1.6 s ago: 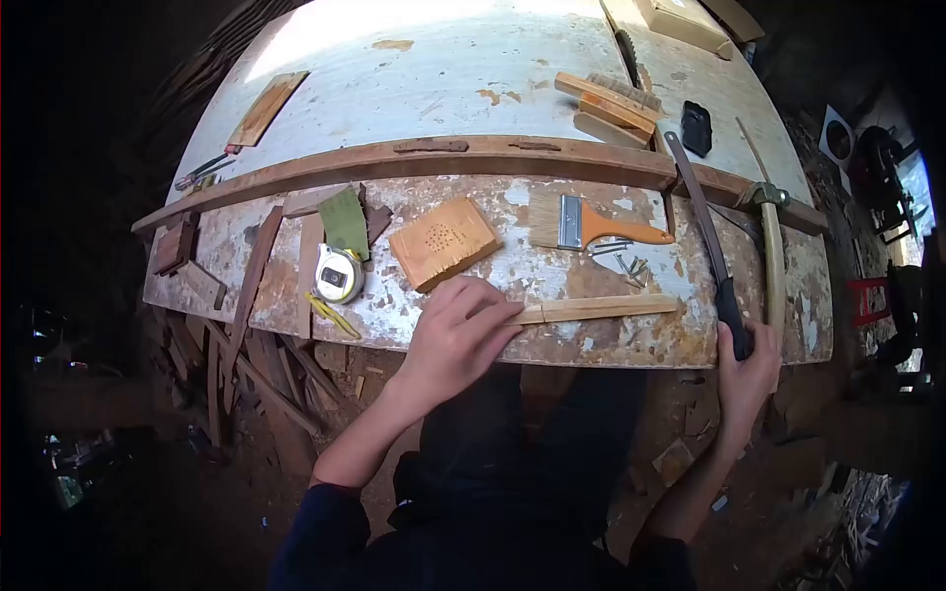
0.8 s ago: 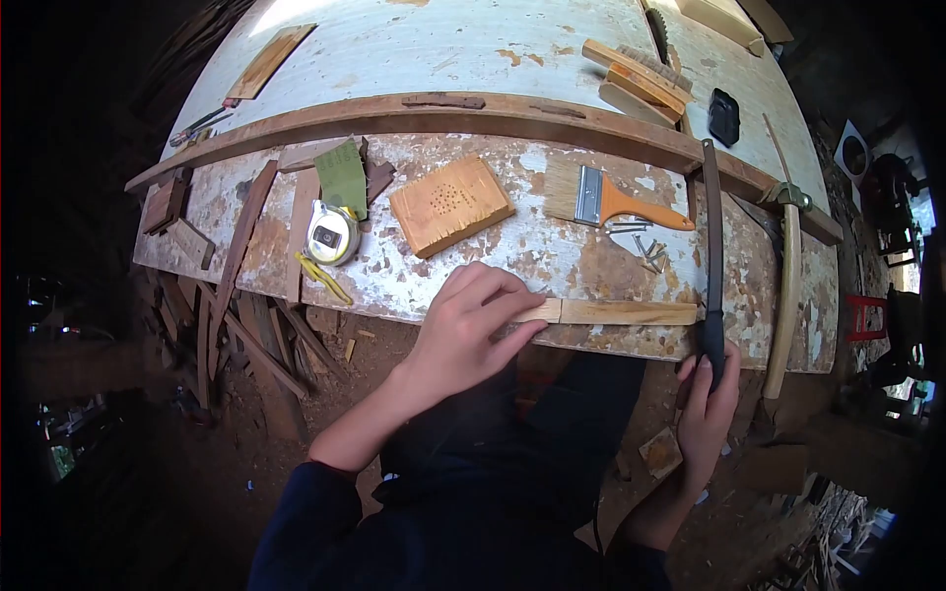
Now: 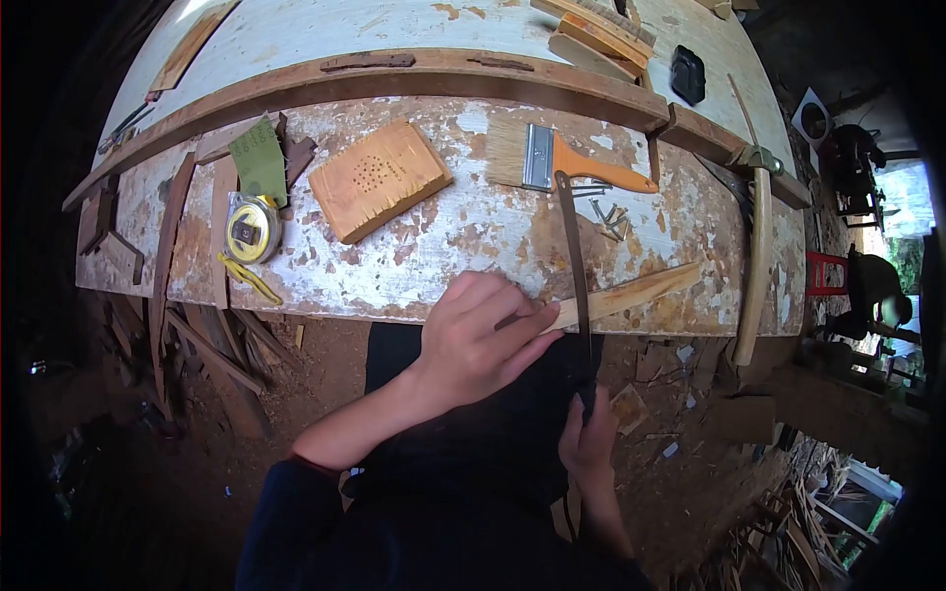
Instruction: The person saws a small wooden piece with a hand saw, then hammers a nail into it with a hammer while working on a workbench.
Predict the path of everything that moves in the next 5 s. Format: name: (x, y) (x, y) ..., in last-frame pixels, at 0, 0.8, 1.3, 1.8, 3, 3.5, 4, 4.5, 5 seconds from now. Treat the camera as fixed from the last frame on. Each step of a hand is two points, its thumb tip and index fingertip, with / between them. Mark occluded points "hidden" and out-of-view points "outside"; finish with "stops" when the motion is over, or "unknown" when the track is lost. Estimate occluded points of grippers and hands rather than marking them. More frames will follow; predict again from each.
hand saw with black handle: (582, 303) (605, 305) (591, 305) (578, 292) (766, 431) (623, 316) (610, 332) (619, 335) (622, 320)
small pale wooden strip: (591, 306) (608, 315) (610, 315) (619, 311) (702, 381) (597, 320) (585, 317) (589, 316) (587, 307)
left hand: (544, 332)/(550, 314) (558, 338)/(567, 323) (563, 343)/(571, 325) (568, 346)/(580, 324) (676, 377)/(708, 360) (574, 336)/(588, 304) (572, 336)/(575, 306) (571, 333)/(575, 306) (574, 330)/(581, 300)
right hand: (571, 399)/(575, 377) (569, 393)/(576, 377) (568, 389)/(576, 378) (572, 390)/(579, 377) (696, 432)/(695, 416) (605, 396)/(607, 384) (583, 410)/(587, 403) stops

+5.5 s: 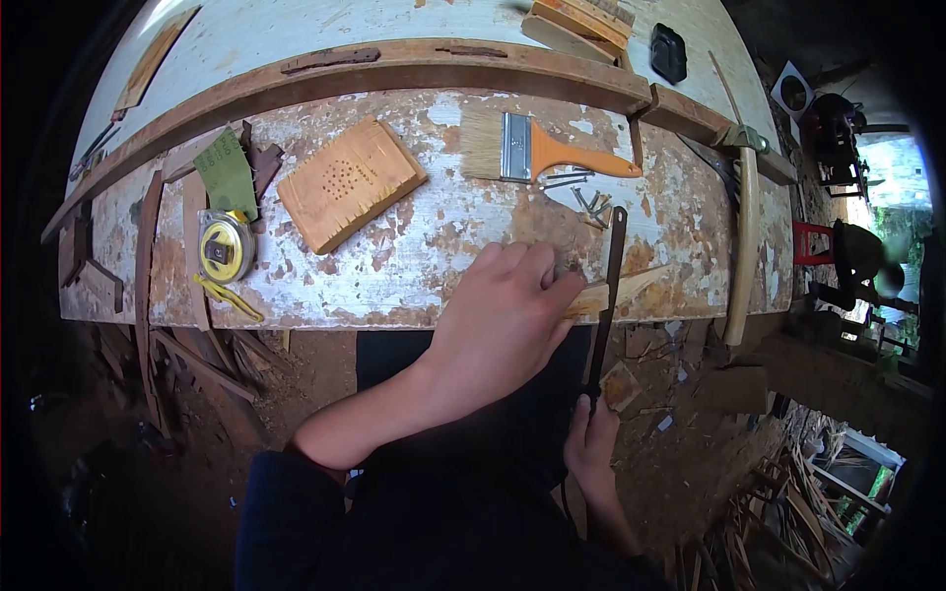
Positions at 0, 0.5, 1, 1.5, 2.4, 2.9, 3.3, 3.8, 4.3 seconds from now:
hand saw with black handle: (606, 318) (603, 320) (601, 312) (604, 325) (609, 327) (600, 339) (611, 316) (625, 318) (625, 285)
small pale wooden strip: (573, 303) (580, 302) (583, 301) (603, 314) (604, 319) (600, 319) (593, 319) (602, 337) (602, 325)
left hand: (559, 321)/(567, 294) (558, 326)/(563, 307) (577, 323)/(575, 292) (582, 337)/(591, 319) (588, 339)/(583, 311) (576, 334)/(583, 315) (581, 335)/(581, 316) (585, 349)/(587, 332) (583, 342)/(588, 325)
right hand: (582, 396)/(574, 390) (593, 392)/(586, 422) (589, 391)/(588, 399) (585, 397)/(582, 398) (584, 398)/(581, 391) (576, 407)/(574, 401) (585, 396)/(582, 393) (590, 400)/(583, 400) (599, 377)/(594, 381)

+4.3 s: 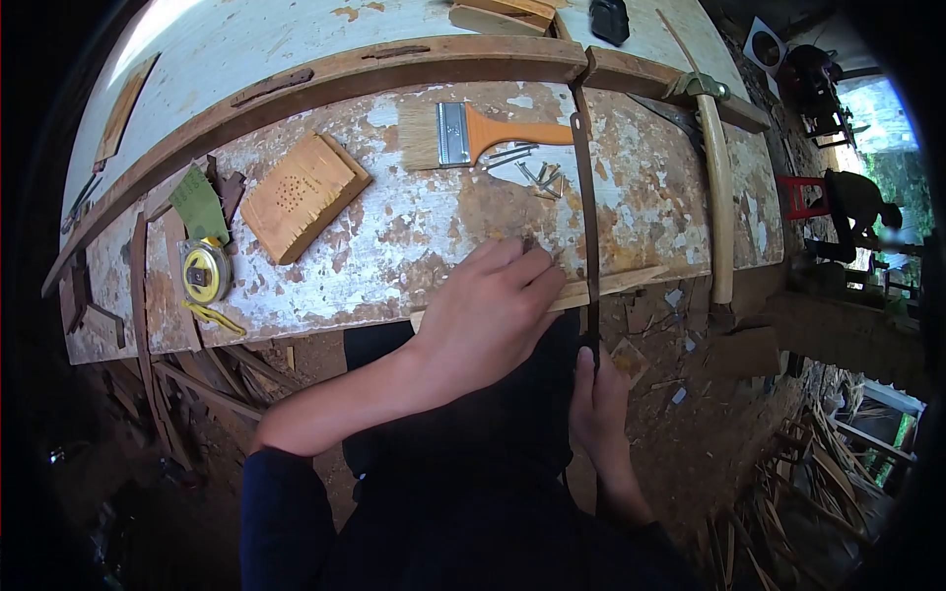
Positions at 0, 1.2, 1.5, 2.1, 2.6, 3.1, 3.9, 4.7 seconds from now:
hand saw with black handle: (593, 254) (568, 258) (563, 272) (564, 277) (569, 263) (573, 276) (556, 265) (545, 272)
small pale wooden strip: (563, 295) (522, 272) (515, 266) (518, 293) (536, 295) (530, 307) (536, 289) (548, 296)
left hand: (547, 316)/(547, 297) (515, 287)/(505, 265) (512, 289)/(503, 265) (511, 314)/(508, 289) (525, 319)/(522, 296) (519, 321)/(518, 296) (515, 310)/(515, 285) (546, 317)/(538, 277)
right hand: (578, 352)/(575, 356) (556, 364)/(555, 363) (554, 374)/(555, 368) (554, 368)/(554, 366) (554, 361)/(556, 356) (556, 368)/(556, 371) (555, 355)/(561, 365) (544, 362)/(550, 370)

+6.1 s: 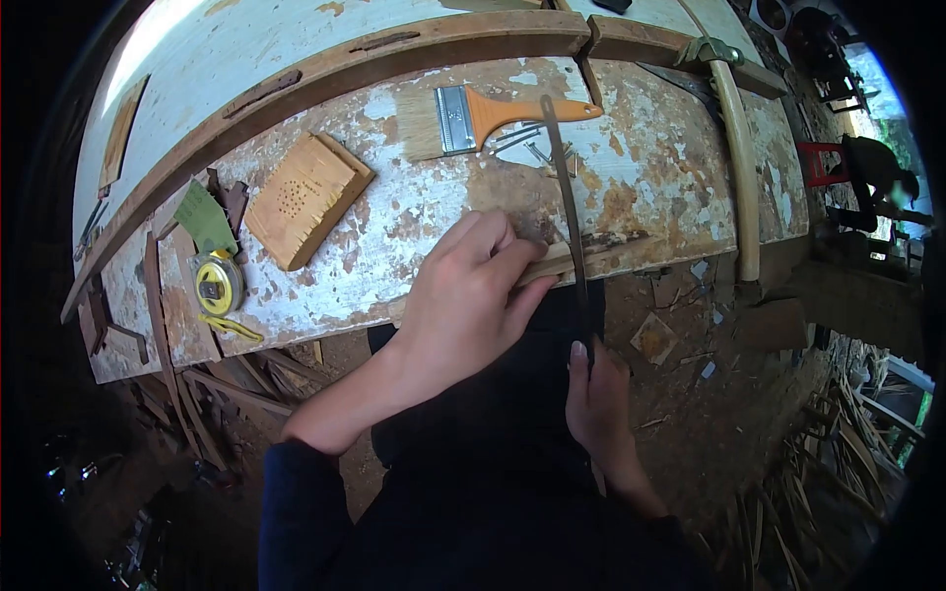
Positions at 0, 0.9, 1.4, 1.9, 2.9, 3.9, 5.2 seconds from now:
hand saw with black handle: (575, 244) (577, 278) (570, 240) (563, 239) (560, 305) (537, 257) (540, 266)
left hand: (540, 283)/(536, 254) (530, 283)/(526, 258) (523, 284)/(520, 253) (524, 297)/(519, 270) (519, 285)/(515, 256) (518, 291)/(513, 261) (530, 272)/(519, 237)
right hand: (571, 353)/(572, 345) (566, 360)/(572, 353) (560, 343)/(562, 341) (565, 347)/(564, 338) (556, 358)/(559, 352) (549, 342)/(553, 335) (562, 323)/(567, 330)

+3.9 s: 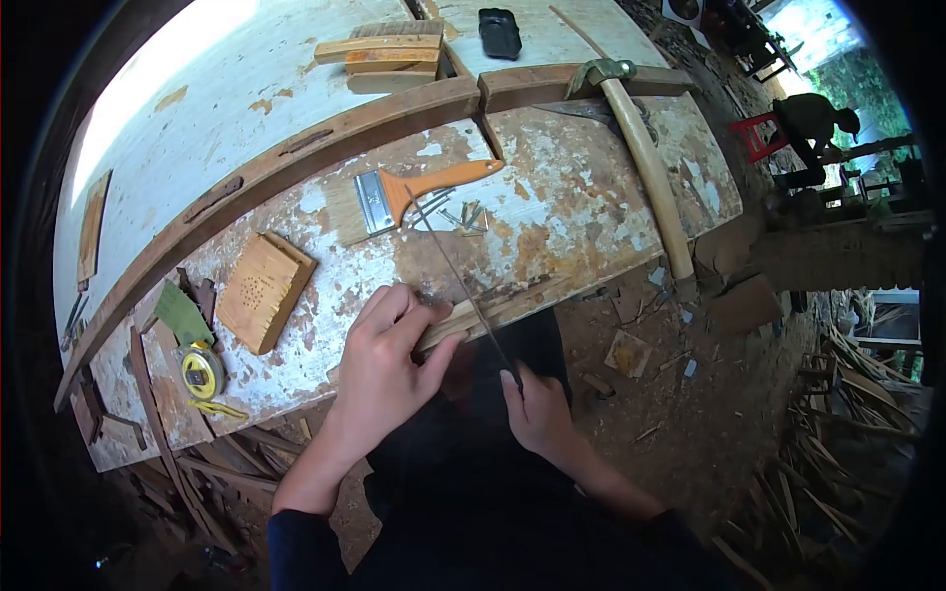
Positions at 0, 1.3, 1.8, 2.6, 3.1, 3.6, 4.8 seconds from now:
hand saw with black handle: (476, 307) (476, 316) (539, 197) (536, 207) (536, 207) (518, 184) (526, 181)
small pale wooden strip: (451, 325) (455, 305) (432, 314) (446, 352) (455, 348) (392, 326) (384, 301)
left hand: (451, 342)/(440, 318) (458, 324)/(441, 296) (444, 342)/(420, 308) (416, 357)/(413, 352) (448, 378)/(440, 340) (411, 347)/(386, 300) (401, 310)/(380, 292)
right hand: (501, 381)/(505, 374) (504, 362)/(513, 367) (605, 257)/(616, 237) (487, 339)/(504, 346) (516, 330)/(527, 335) (566, 263)/(575, 249) (637, 180)/(658, 160)

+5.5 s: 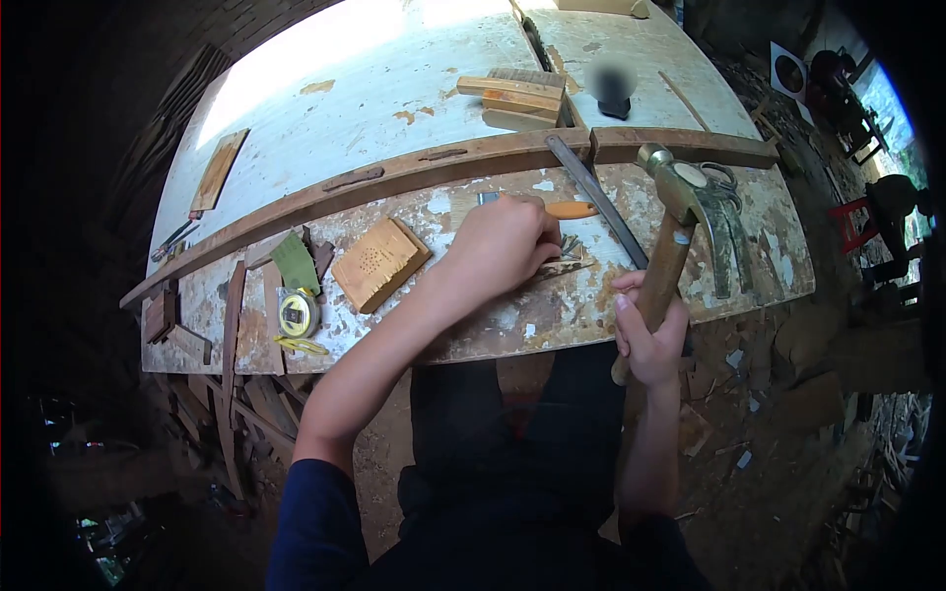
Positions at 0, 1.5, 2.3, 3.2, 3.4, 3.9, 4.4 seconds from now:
small metal nail: hidden (502, 258) (516, 276) stops
left hand: (551, 250)/(546, 242) (495, 272)/(498, 262) (506, 283)/(510, 273) (508, 285)/(513, 276) (504, 284)/(514, 272) stops

